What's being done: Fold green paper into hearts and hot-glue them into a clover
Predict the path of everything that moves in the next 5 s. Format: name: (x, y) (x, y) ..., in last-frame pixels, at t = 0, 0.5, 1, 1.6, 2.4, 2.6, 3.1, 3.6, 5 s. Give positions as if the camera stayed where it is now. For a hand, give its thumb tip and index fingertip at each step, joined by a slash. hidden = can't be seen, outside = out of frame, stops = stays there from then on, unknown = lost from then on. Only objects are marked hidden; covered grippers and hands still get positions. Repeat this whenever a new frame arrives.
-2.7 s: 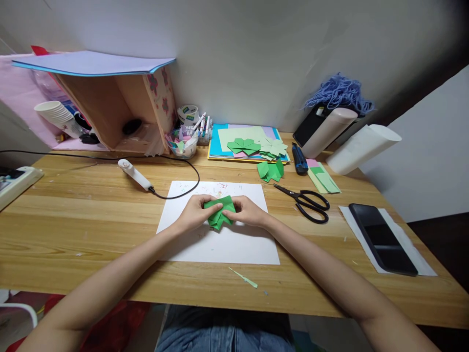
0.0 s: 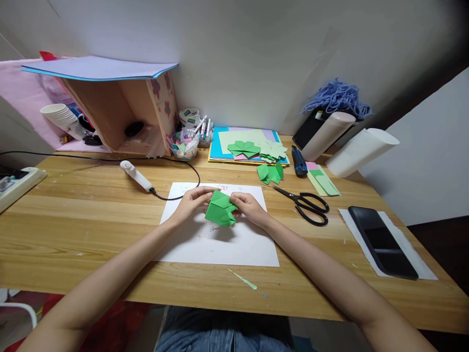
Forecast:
green folded paper heart: (221, 209) (220, 211) (220, 213) (209, 207) (96, 194) (112, 196) (127, 201) (126, 201) (120, 201)
white hot glue gun: (135, 174) (135, 174) (135, 174) (135, 174) (124, 175) (135, 175) (135, 182) stops
left hand: (214, 195)/(219, 191) (214, 195)/(218, 193) (214, 198)/(218, 194) (209, 190)/(207, 193) (93, 182)/(96, 186) (106, 186)/(106, 189) (123, 192)/(122, 196) (122, 192)/(123, 197) (116, 191)/(117, 195)
right hand: (230, 197)/(234, 208) (229, 199)/(233, 209) (229, 198)/(233, 209) (219, 198)/(222, 210) (139, 190)/(141, 187) (150, 189)/(149, 188) (143, 191)/(146, 191) (147, 190)/(153, 195) (147, 190)/(158, 197)

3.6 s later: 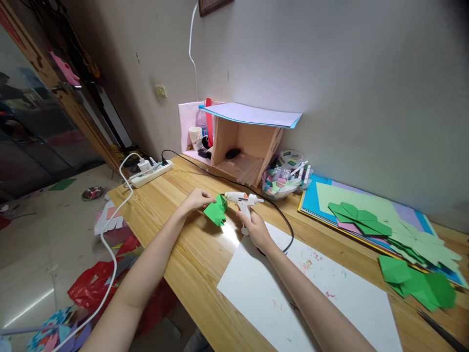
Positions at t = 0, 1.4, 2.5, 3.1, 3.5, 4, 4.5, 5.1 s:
green folded paper heart: (216, 210) (212, 207) (222, 192) (244, 207) (240, 217) (241, 224) stops
white hot glue gun: (243, 203) (244, 204) (240, 196) (249, 193) stops
left hand: (218, 202)/(215, 205) (214, 198)/(211, 201) (215, 183)/(215, 180) (236, 198)/(234, 197) (237, 196)/(240, 202) (243, 213)/(247, 215) (246, 220)/(247, 213) (244, 223)/(248, 213)
right hand: (240, 211)/(240, 218) (240, 212)/(243, 222) (235, 208)/(237, 200) (248, 218)/(241, 221) (246, 224)/(244, 231) (248, 231)/(241, 234) stops

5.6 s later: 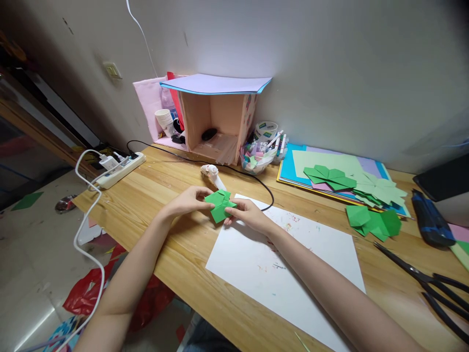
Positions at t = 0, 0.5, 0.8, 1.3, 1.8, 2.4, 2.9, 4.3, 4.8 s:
green folded paper heart: (219, 205) (220, 206) (214, 198) (185, 172) (183, 172) (191, 176) stops
white hot glue gun: (212, 175) (212, 175) (212, 175) (212, 175) (214, 175) (218, 188) (218, 190) (222, 186) (223, 185)
left hand: (216, 208)/(221, 201) (216, 203)/(213, 204) (214, 194)/(205, 197) (178, 170)/(174, 176) (176, 171)/(175, 176) (184, 174)/(182, 179) stops
right hand: (225, 210)/(220, 211) (225, 210)/(220, 205) (227, 211)/(223, 202) (227, 199)/(227, 205) (216, 185)/(218, 188) (221, 197)/(225, 205) (221, 198)/(227, 207) (222, 194)/(226, 203) (222, 192)/(227, 203)

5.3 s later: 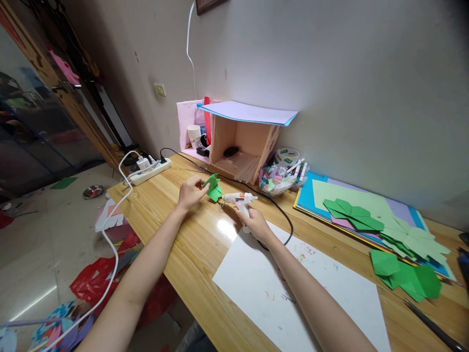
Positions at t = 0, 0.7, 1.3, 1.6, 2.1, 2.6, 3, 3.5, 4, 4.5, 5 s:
green folded paper heart: (214, 188) (213, 188) (214, 188) (214, 189) (199, 169) (232, 195) (241, 208) (243, 209) (245, 207) (247, 216) (246, 214)
white hot glue gun: (241, 202) (241, 203) (244, 201) (244, 201) (229, 187) stops
left hand: (209, 184)/(206, 188) (208, 184)/(206, 187) (209, 185)/(206, 188) (209, 185)/(206, 188) (195, 171)/(196, 173) (225, 192)/(223, 194) (239, 205)/(231, 206) (241, 209)/(232, 209) (246, 218)/(245, 211) (245, 222)/(249, 217) (242, 219)/(246, 216)
right hand: (237, 209)/(235, 217) (237, 210)/(234, 216) (239, 207)/(241, 218) (240, 207)/(241, 215) (226, 196)/(226, 196) (248, 206)/(243, 203) (247, 217)/(244, 220) (245, 217)/(245, 222) (248, 214)/(246, 218) stops

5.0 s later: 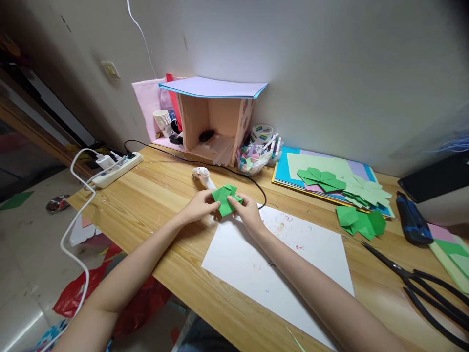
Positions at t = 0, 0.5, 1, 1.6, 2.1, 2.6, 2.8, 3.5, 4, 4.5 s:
green folded paper heart: (226, 198) (227, 196) (226, 197) (221, 195) (223, 196) (223, 199) (220, 196) (224, 193) (227, 210) (274, 216)
left hand: (223, 204)/(227, 200) (222, 197)/(218, 201) (225, 200)/(226, 198) (219, 196)/(222, 192) (218, 197)/(220, 197) (217, 198)/(216, 203) (215, 196)/(217, 196) (218, 198)/(220, 200) (228, 206)/(232, 201) (281, 215)/(281, 213)
right hand: (229, 197)/(228, 203) (236, 193)/(232, 203) (229, 198)/(226, 198) (233, 195)/(228, 199) (226, 201)/(232, 198) (230, 199)/(228, 207) (234, 195)/(227, 200) (232, 196)/(230, 196) (236, 204)/(229, 203) (348, 195)/(348, 193)

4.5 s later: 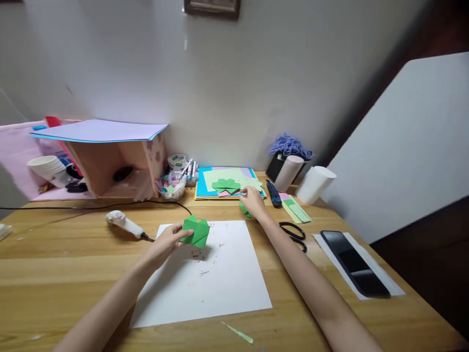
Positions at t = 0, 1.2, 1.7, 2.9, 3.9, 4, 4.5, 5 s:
green folded paper heart: (196, 233) hidden (197, 214) stops
green folded paper heart: (245, 207) (188, 236) (86, 270) (88, 273) (89, 273) (89, 273) (83, 273) (81, 271)
white hot glue gun: (125, 223) (125, 223) (125, 223) (119, 237) stops
left hand: (194, 231)/(198, 228) (185, 231)/(186, 227) (88, 252)/(91, 257) (83, 261)/(78, 276) (84, 262)/(81, 275) (84, 262)/(81, 275) (78, 264)/(73, 278) (71, 265)/(72, 276)
right hand: (239, 196)/(238, 194) (199, 220)/(194, 220) (142, 235)/(150, 219) (118, 251)/(122, 254) (119, 252)/(121, 254) (119, 252)/(122, 255) (119, 251)/(126, 254) (120, 251)/(127, 254)

